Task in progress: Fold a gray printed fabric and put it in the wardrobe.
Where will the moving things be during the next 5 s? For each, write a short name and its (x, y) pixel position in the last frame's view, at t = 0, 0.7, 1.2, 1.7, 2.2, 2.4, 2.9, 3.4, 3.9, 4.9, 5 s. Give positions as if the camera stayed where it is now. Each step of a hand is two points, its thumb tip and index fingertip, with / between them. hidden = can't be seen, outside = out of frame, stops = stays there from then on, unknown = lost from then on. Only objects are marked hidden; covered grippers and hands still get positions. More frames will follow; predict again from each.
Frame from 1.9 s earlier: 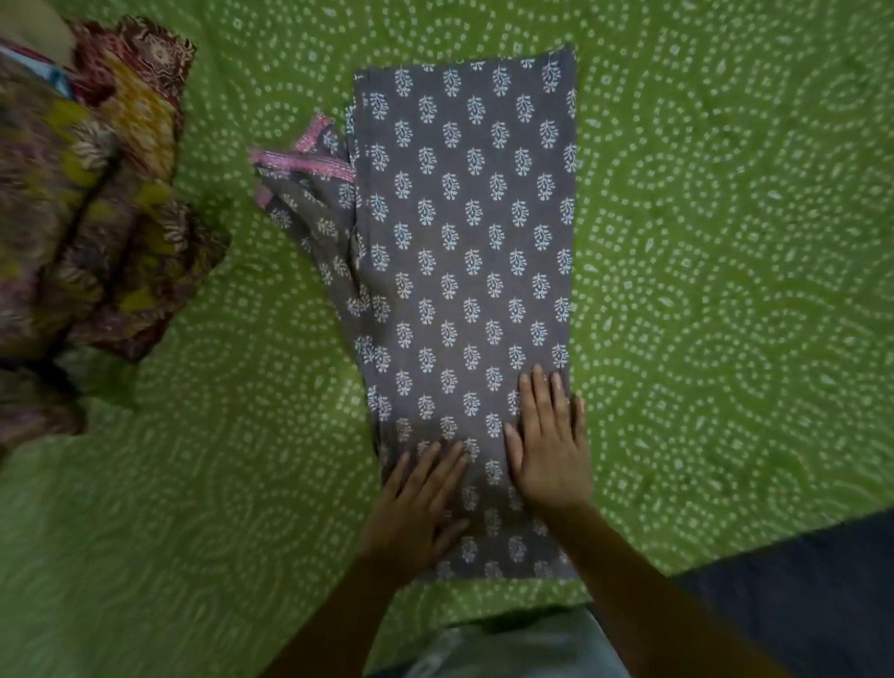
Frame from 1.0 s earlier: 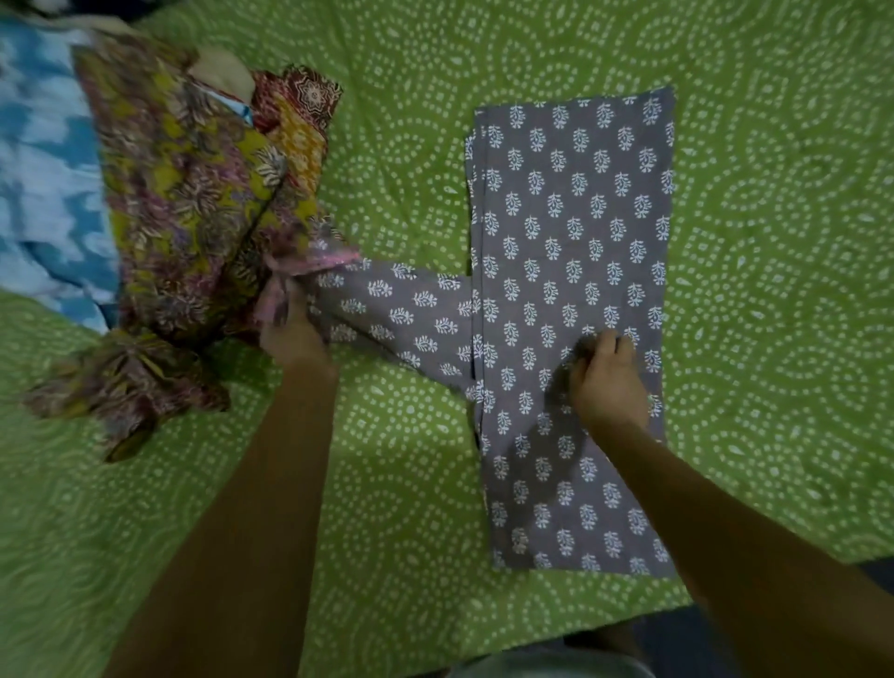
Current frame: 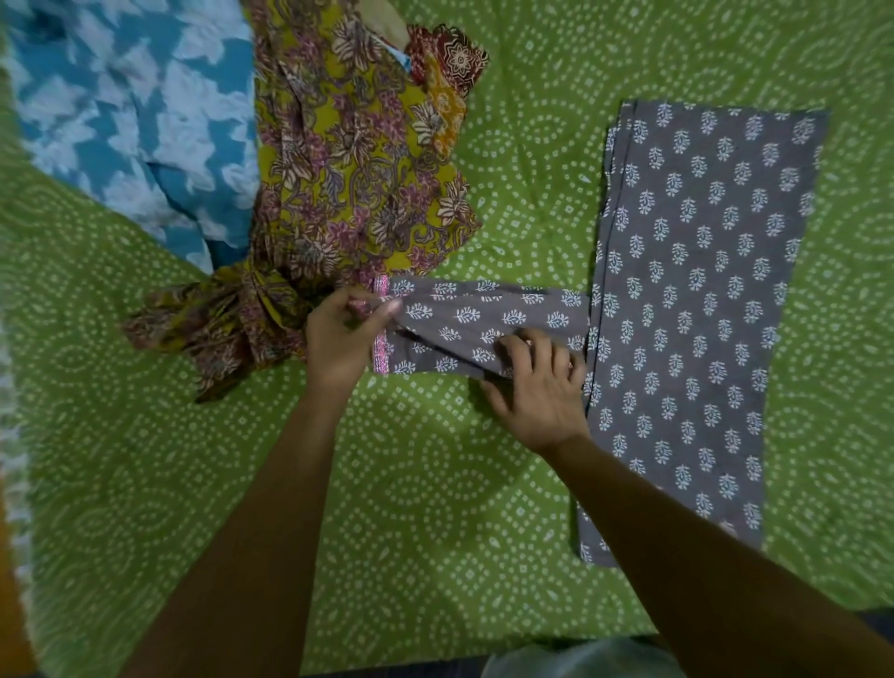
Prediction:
gray printed garment with pink cuffs: (682, 335) (682, 333) (682, 331) (679, 330) (678, 328) (681, 328) (739, 337) (697, 340) (697, 331) (698, 257) (700, 256)
left hand: (395, 301)/(383, 309) (385, 334)/(375, 309) (380, 300)/(367, 307) (392, 304)/(375, 319) (381, 328)/(353, 333) (393, 351)/(364, 340) (716, 416)/(733, 311) (664, 387)/(622, 330) (658, 397)/(633, 328) (613, 307)/(576, 335) (620, 297)/(587, 321)
right hand: (486, 379)/(511, 341) (493, 399)/(494, 371) (509, 304)/(515, 281) (529, 282)/(542, 266) (540, 318)/(541, 316) (541, 296)/(552, 264) (770, 351)/(665, 350) (759, 417)/(748, 418) (740, 376)/(743, 385) (758, 317)/(721, 336) (768, 308)/(718, 324)

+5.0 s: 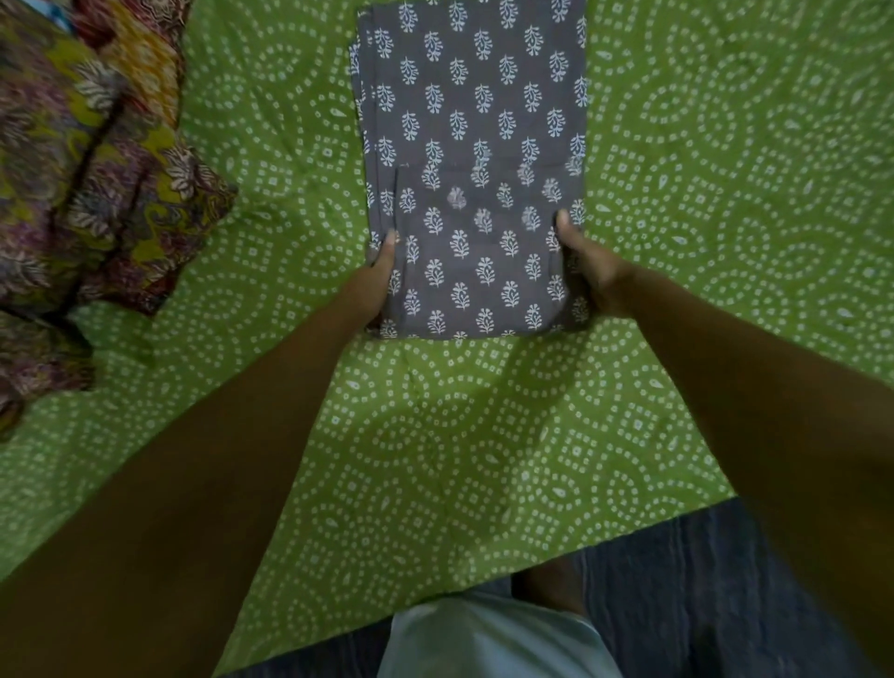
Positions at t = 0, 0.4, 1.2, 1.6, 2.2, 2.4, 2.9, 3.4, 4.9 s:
gray printed garment with pink cuffs: (478, 175) (473, 228) (467, 276) (468, 199) (468, 199) (467, 200) (459, 218) (466, 214) (565, 22)
left hand: (397, 239)/(404, 270) (399, 353)/(380, 387) (387, 356)/(431, 312) (345, 176)/(409, 229) (374, 296)/(391, 221) (367, 222)/(390, 207) (386, 226)/(394, 242) (394, 158)/(362, 145) (372, 328)/(339, 325)
right hand: (551, 217)/(522, 246) (551, 352)/(559, 381) (547, 324)/(510, 304) (563, 225)/(551, 241) (557, 167)/(542, 223) (556, 168)/(548, 223) (551, 250)/(543, 281) (550, 177)/(562, 173) outside

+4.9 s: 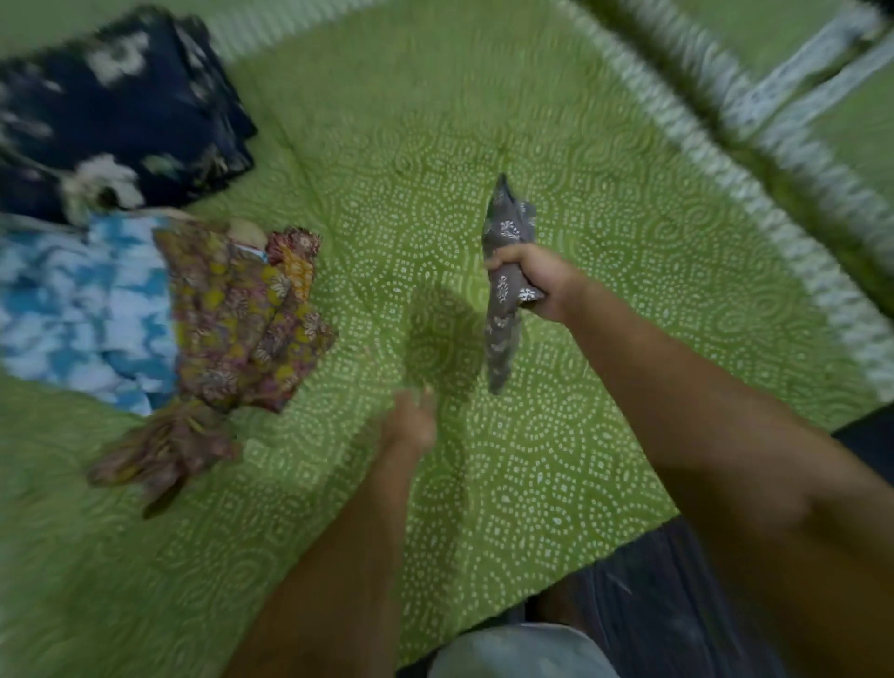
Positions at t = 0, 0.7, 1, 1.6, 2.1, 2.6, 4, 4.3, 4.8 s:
gray printed garment with pink cuffs: (506, 280) outside hidden hidden hidden hidden hidden hidden hidden

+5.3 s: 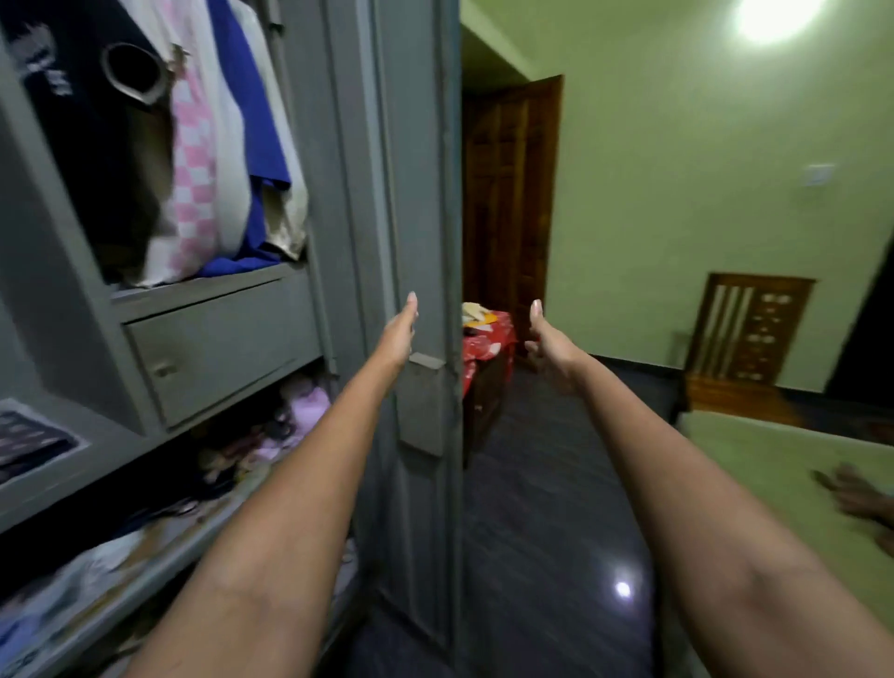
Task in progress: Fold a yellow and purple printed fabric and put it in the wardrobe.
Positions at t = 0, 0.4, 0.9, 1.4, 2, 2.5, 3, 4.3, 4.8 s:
yellow and purple floral garment: (863, 500) (863, 500) (863, 500) (863, 500) (863, 500) (863, 500) (863, 500) outside outside
left hand: (426, 300)/(436, 310) (563, 267)/(559, 281) (603, 230)/(603, 242) (603, 217)/(601, 226) (643, 197)/(644, 203) (736, 191)/(742, 197) (853, 183)/(877, 191) (859, 430)/(864, 438) (838, 463)/(879, 475)
right hand: (547, 304)/(529, 324) (734, 285)/(726, 307) (721, 247)/(720, 263) (683, 228)/(686, 237) (699, 225)/(703, 226) (793, 224)/(818, 221) outside (879, 462)/(881, 472) (877, 479)/(882, 499)

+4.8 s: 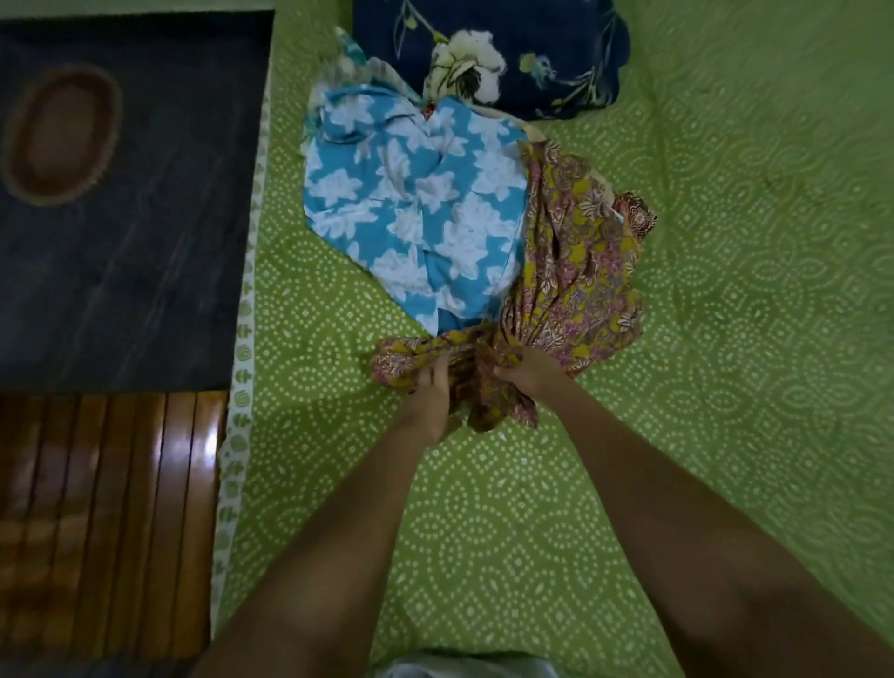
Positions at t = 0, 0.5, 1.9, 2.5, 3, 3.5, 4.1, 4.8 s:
yellow and purple floral garment: (556, 296) (500, 295) (261, 147) outside (448, 160) (381, 208) (433, 162) (442, 235)
left hand: (430, 407)/(445, 343) (446, 143)/(466, 106) unknown

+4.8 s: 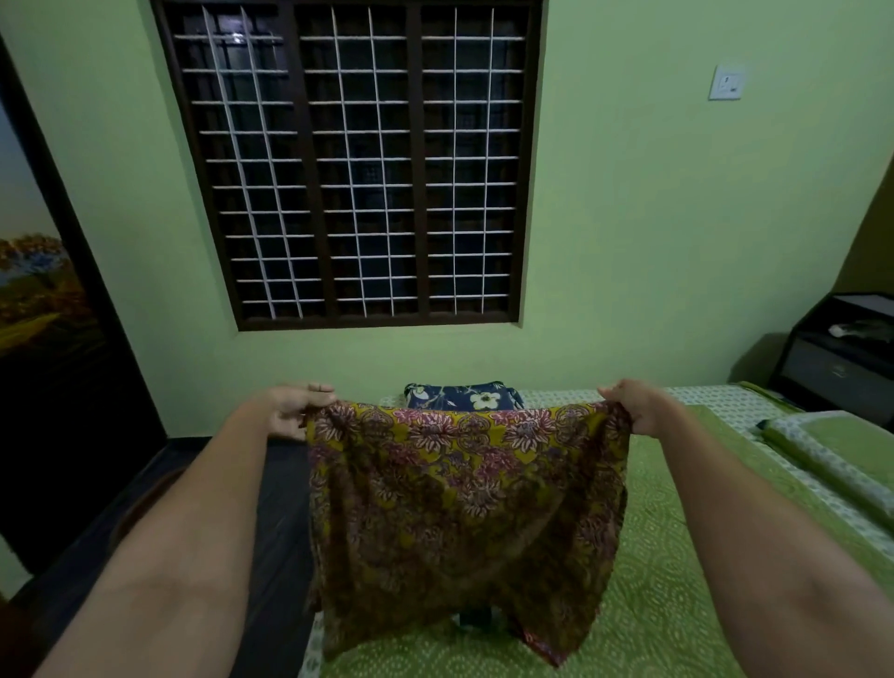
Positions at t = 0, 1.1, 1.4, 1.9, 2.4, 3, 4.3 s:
yellow and purple floral garment: (468, 517) (478, 490) (475, 413) (489, 404) (495, 426) (488, 422) outside
left hand: (337, 403)/(337, 406) (336, 339)/(328, 345) (276, 261)/(286, 265) (499, 233)/(502, 225) (488, 236)/(491, 236) (467, 309)/(465, 308) (793, 463)/(791, 473)
right hand: (595, 394)/(594, 403) (610, 351)/(632, 360) (680, 272)/(685, 275) (500, 227)/(499, 227) (518, 271)/(504, 259) (596, 347)/(619, 348) outside

